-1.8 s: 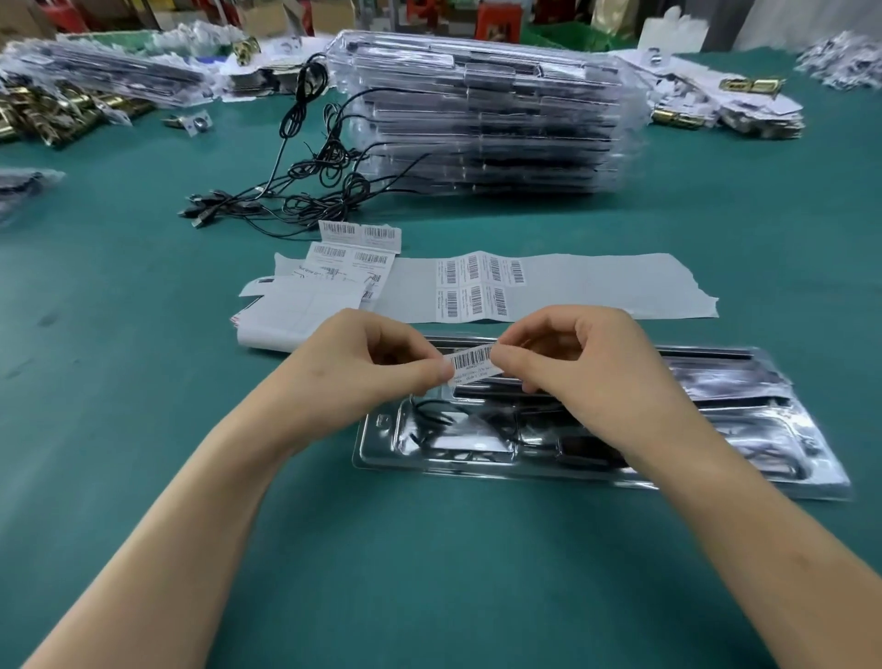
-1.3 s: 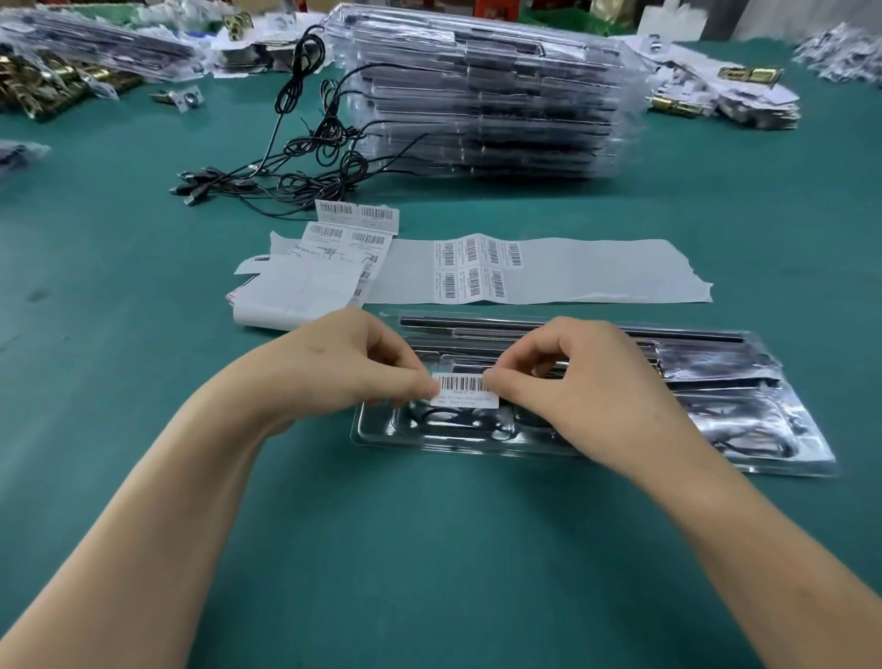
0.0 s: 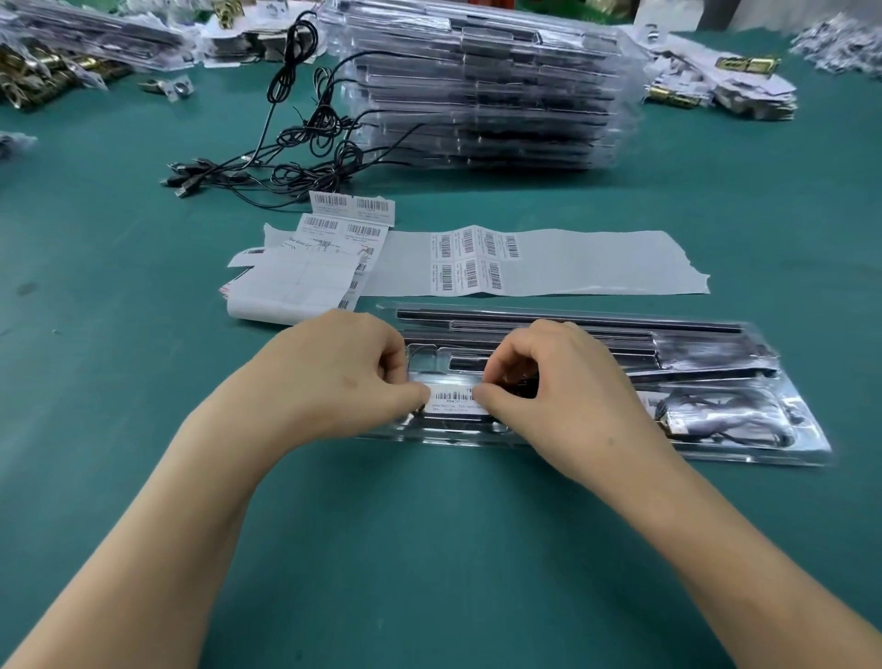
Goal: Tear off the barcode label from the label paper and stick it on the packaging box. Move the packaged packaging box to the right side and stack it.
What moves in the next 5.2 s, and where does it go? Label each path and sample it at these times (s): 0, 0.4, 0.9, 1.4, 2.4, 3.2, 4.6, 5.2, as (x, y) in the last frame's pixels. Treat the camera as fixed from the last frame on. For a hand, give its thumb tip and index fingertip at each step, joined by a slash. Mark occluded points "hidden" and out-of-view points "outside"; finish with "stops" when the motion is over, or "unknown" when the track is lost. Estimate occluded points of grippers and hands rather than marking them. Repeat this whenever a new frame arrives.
white barcode label: (453, 400) (454, 397) (458, 398) (460, 402) (720, 210) (733, 198) stops
clear blister pack with black rods: (595, 383) (595, 383) (595, 383) (606, 401) (841, 316) (837, 283) stops
clear blister pack with black rods: (480, 25) (480, 25) (480, 25) (480, 25) (480, 25) (480, 25) (501, 20) (486, 17)
black USB cable: (292, 58) (292, 58) (292, 58) (292, 58) (292, 58) (292, 58) (292, 58) (301, 29)
left hand: (420, 387)/(389, 394) (449, 389)/(414, 334) (444, 373)/(429, 329) (468, 435)/(444, 329) (494, 349)/(491, 323) (498, 347)/(499, 333) (461, 41)/(451, 50) (449, 26)/(453, 30)
right hand: (475, 384)/(492, 380) (495, 454)/(484, 403) (504, 407)/(504, 376) (534, 378)/(562, 328) (803, 235)/(858, 228) (662, 229)/(659, 201) (528, 261)/(530, 240) (523, 265)/(526, 243)

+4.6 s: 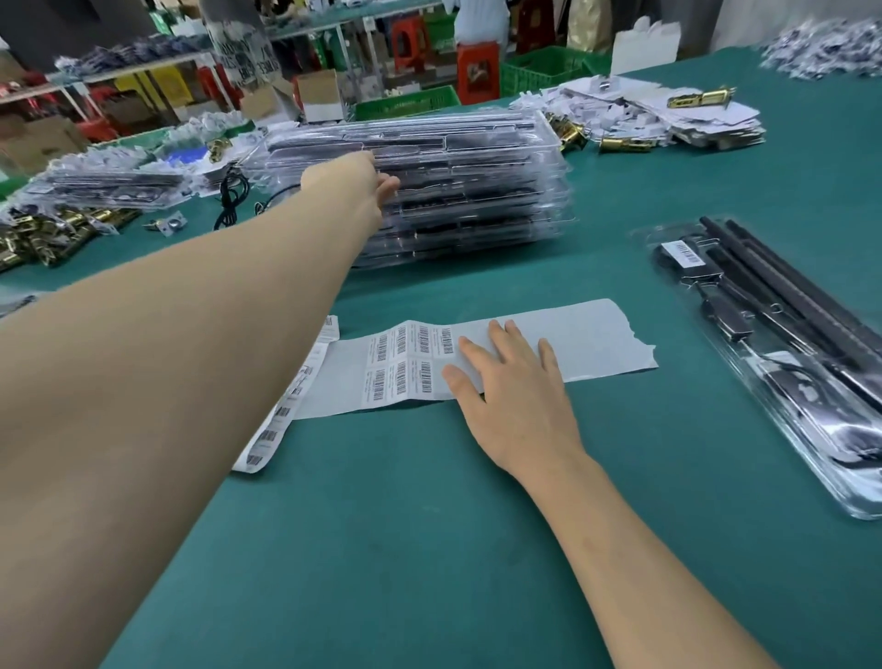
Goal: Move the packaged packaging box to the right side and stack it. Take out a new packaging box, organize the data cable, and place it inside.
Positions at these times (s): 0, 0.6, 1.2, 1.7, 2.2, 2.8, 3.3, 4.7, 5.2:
clear blister pack with black rods: (407, 135) (390, 137) (319, 50) (409, 225) (506, 414) (474, 475) (492, 465) stops
black USB cable: (232, 193) (232, 180) (81, 115) (139, 295) (206, 505) outside (276, 501) (304, 552) (373, 521)
left hand: (369, 163)/(368, 167) (355, 153)/(361, 154) (280, 68)/(279, 79) unknown
right hand: (452, 364)/(465, 332) (450, 367)/(463, 336) (448, 373)/(465, 335) (312, 352)/(346, 269) (545, 438)/(540, 441) (574, 508)/(568, 535) (370, 551)/(385, 448) (338, 531)/(363, 432) (427, 526)/(429, 465)

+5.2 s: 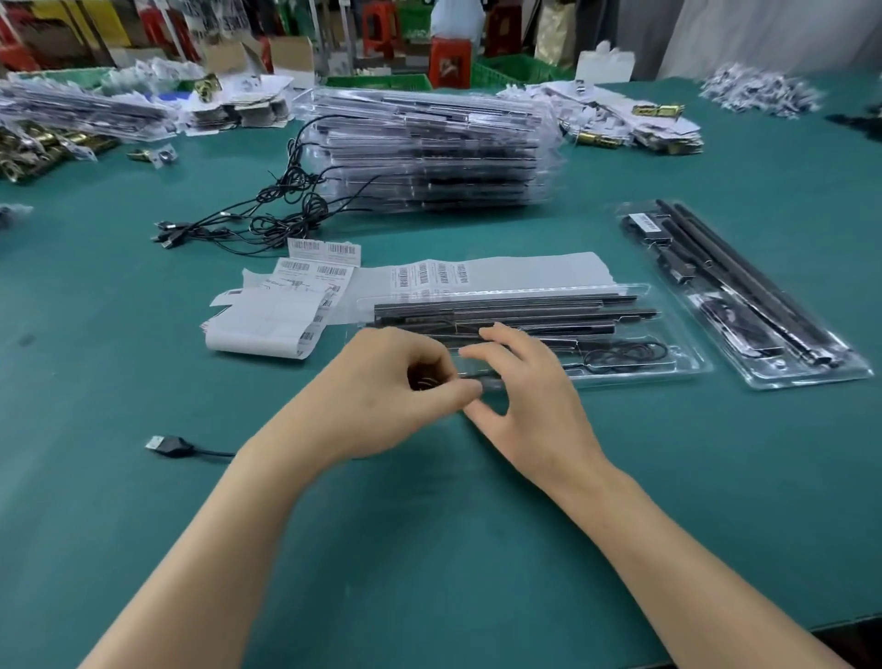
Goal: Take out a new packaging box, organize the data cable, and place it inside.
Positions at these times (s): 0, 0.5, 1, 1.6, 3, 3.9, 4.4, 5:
black USB cable: (427, 379) (496, 403) (499, 376) (483, 331) (433, 317) (422, 334) (430, 335) (414, 343)
left hand: (477, 383)/(448, 405) (509, 419)/(518, 396) (490, 393)/(468, 371) (448, 329)/(450, 349) (434, 349)/(419, 360) (432, 321)/(440, 324) (414, 412)/(394, 412) (424, 376)/(416, 374)
right hand: (461, 395)/(462, 350) (487, 415)/(470, 343) (498, 377)/(481, 368) (498, 364)/(484, 369) (436, 335)/(445, 359) (417, 349)/(422, 371) (424, 341)/(430, 374) (415, 360)/(427, 374)

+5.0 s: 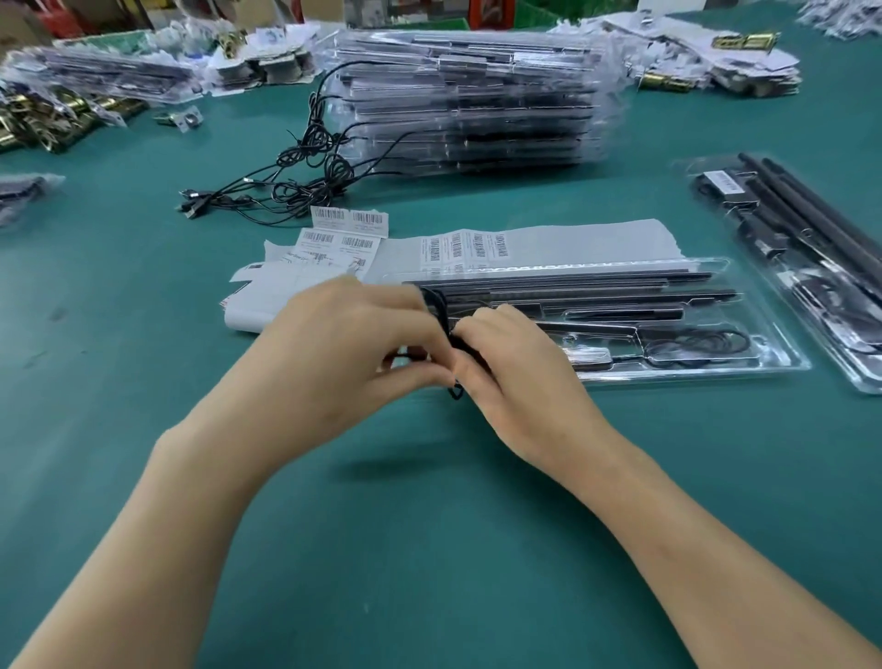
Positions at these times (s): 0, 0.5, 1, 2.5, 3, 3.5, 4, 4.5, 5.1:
black USB cable: (444, 331) (439, 335) (442, 334) (443, 333) (442, 341) (405, 415) (424, 423) (426, 431) (430, 439)
left hand: (454, 371)/(445, 369) (465, 350)/(455, 293) (422, 326)/(427, 263) (419, 314)/(416, 309) (413, 311)/(412, 318) (434, 381)/(402, 408) (421, 437)/(402, 433) (433, 444)/(411, 416) (416, 416)/(443, 435)
right hand: (444, 349)/(458, 365) (459, 365)/(457, 389) (450, 354)/(463, 382) (448, 351)/(466, 381) (433, 367)/(450, 382) (447, 380)/(457, 403) (491, 418)/(487, 427) (437, 411)/(431, 464) (434, 405)/(431, 446)

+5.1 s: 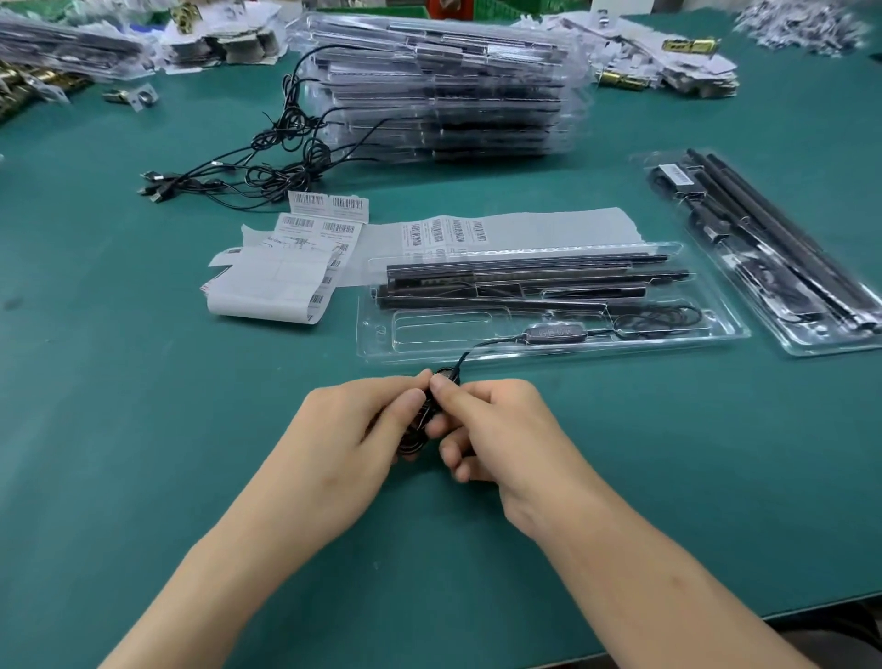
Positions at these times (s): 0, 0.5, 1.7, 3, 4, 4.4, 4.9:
clear blister pack with black rods: (544, 302) (544, 302) (544, 302) (531, 291) (487, 284) (503, 280) (495, 279)
black USB cable: (427, 410) (421, 406) (414, 392) (421, 377) (480, 385) (502, 381) (510, 366)
left hand: (415, 387)/(441, 405) (414, 364)/(418, 329) (412, 329)/(401, 324) (414, 354)/(405, 341) (468, 426)/(458, 356) (493, 436)/(506, 339) (498, 398)/(504, 327)
right hand: (429, 379)/(427, 417) (430, 374)/(429, 405) (424, 363)/(418, 387) (442, 346)/(440, 388) (496, 359)/(493, 387) (514, 359)/(515, 388) (522, 339)/(532, 351)

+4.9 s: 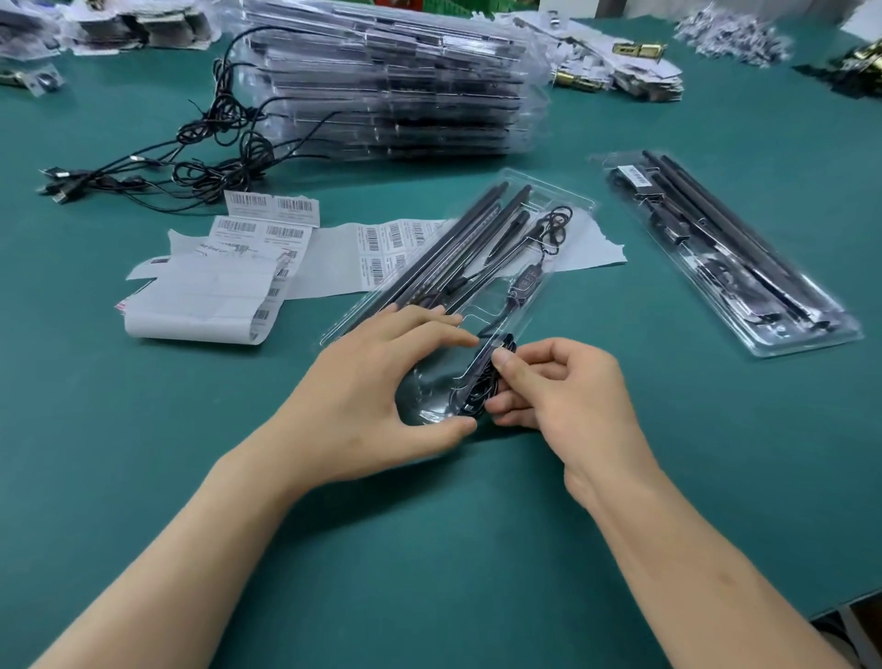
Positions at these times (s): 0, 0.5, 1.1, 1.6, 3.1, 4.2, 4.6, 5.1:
black USB cable: (482, 382) (470, 367) (461, 376) (454, 378) (449, 375) (446, 377) (440, 375) (439, 373)
left hand: (472, 420)/(475, 341) (468, 395)/(475, 339) (473, 392)/(472, 355) (472, 402)/(461, 355) (474, 404)/(459, 357) (461, 407)/(455, 356) stops
right hand: (494, 352)/(505, 364) (494, 357)/(498, 358) (479, 382)/(494, 385) (492, 445)/(479, 405) (465, 458)/(474, 389) (496, 462)/(473, 414) (474, 472)/(441, 406) (459, 472)/(430, 395)

